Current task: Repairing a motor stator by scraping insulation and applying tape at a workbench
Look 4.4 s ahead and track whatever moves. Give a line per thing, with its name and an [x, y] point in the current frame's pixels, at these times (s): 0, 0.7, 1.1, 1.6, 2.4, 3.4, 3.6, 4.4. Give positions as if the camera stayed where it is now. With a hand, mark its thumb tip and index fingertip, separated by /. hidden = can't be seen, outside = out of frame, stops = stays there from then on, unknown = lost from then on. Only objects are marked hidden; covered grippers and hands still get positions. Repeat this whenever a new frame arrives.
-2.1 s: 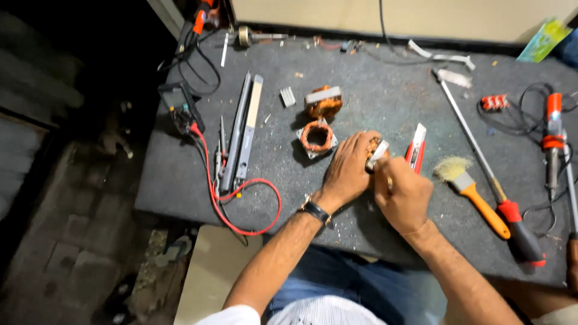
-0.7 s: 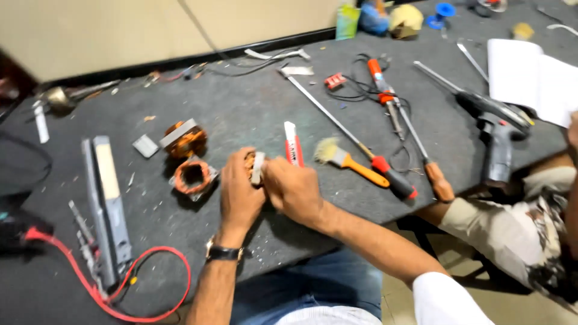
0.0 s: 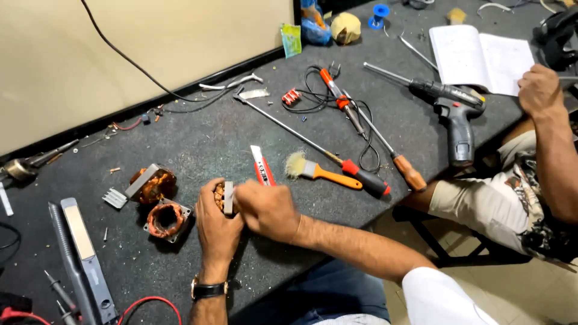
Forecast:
folded piece of yellow sandpaper: hidden hidden hidden hidden hidden [251, 216] [253, 213] [276, 178]
right hand: [238, 207]/[242, 207] [240, 209]/[240, 205] [239, 215]/[240, 211] [237, 209]/[244, 211] [237, 193]/[244, 197] [237, 210]/[247, 218] [236, 206]/[247, 213] [261, 173]/[260, 164]

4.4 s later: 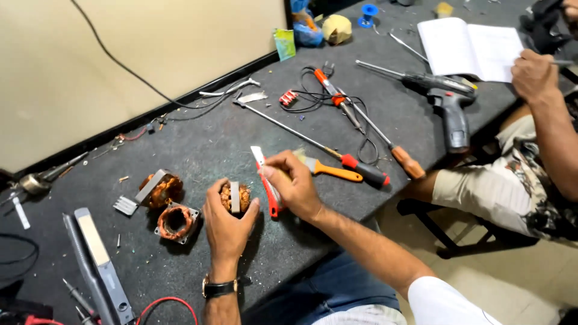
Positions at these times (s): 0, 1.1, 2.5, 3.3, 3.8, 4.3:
copper-wound motor stator with grey core: [236, 198] [242, 209] [235, 210] [237, 204] [244, 210] [245, 207]
left hand: [257, 202]/[225, 178] [262, 211]/[230, 185] [243, 207]/[234, 196] [256, 215]/[229, 185] [230, 198]/[230, 199] [223, 196]/[224, 202]
right hand: [266, 169]/[264, 161] [271, 159]/[271, 150] [265, 166]/[271, 152] [267, 167]/[268, 156] stops

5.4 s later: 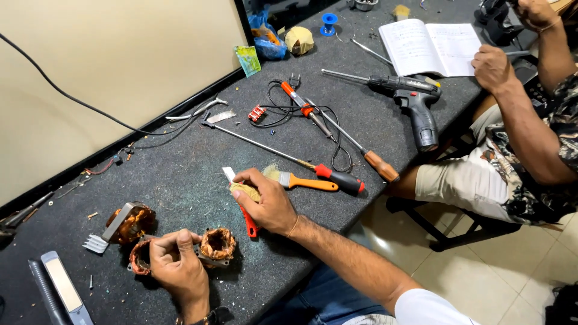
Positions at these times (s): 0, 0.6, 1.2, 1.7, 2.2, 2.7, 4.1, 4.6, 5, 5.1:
copper-wound motor stator with grey core: [217, 246] [217, 250] [220, 256] [226, 245] [225, 248] [225, 250] [206, 260] [190, 232] [203, 202] [203, 199]
left hand: [182, 230]/[184, 238] [187, 229]/[187, 238] [200, 229]/[198, 239] [210, 220]/[207, 228] [206, 219]/[203, 228] [207, 218]/[203, 227] [220, 272]/[178, 254] [212, 231]/[179, 226] [224, 208]/[192, 197] [222, 207]/[193, 195]

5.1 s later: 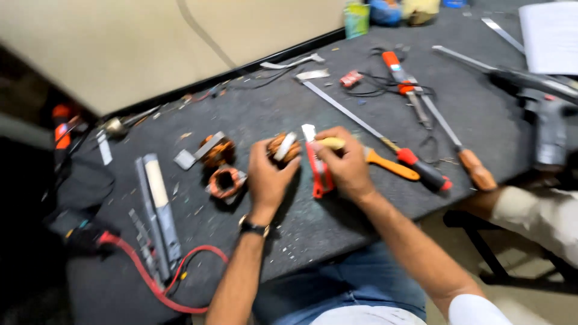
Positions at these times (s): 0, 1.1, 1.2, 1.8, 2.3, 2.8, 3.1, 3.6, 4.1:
copper-wound motor stator with grey core: [284, 148] [284, 113] stops
folded piece of yellow sandpaper: [330, 144] [313, 107] stops
left hand: [299, 160]/[276, 142] [298, 123]/[277, 97] [298, 122]/[276, 98] [297, 123]/[277, 98] [298, 126]/[281, 97] stops
right hand: [314, 142]/[316, 134] [297, 110]/[294, 102] [296, 113]/[292, 105] [298, 108]/[294, 101] [298, 112]/[294, 103] [297, 113]/[292, 105] [297, 114]/[293, 107] [300, 115]/[294, 111] [303, 112]/[297, 108]

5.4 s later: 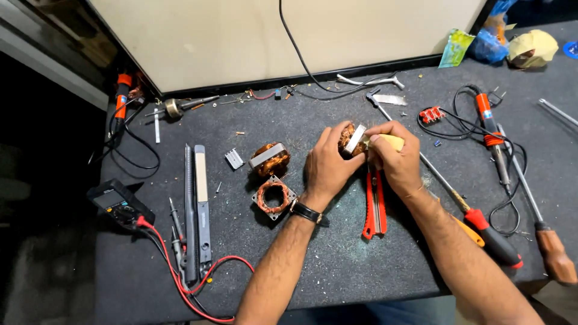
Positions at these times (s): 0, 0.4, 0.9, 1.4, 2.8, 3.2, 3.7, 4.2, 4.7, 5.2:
folded piece of yellow sandpaper: [390, 142] [385, 146] [387, 144] [386, 144] [383, 148] [378, 155] stops
right hand: [371, 137]/[367, 132] [367, 143]/[363, 137] [369, 139]/[365, 134] [367, 140]/[363, 134] [364, 143]/[363, 133] [358, 150]/[355, 142] stops

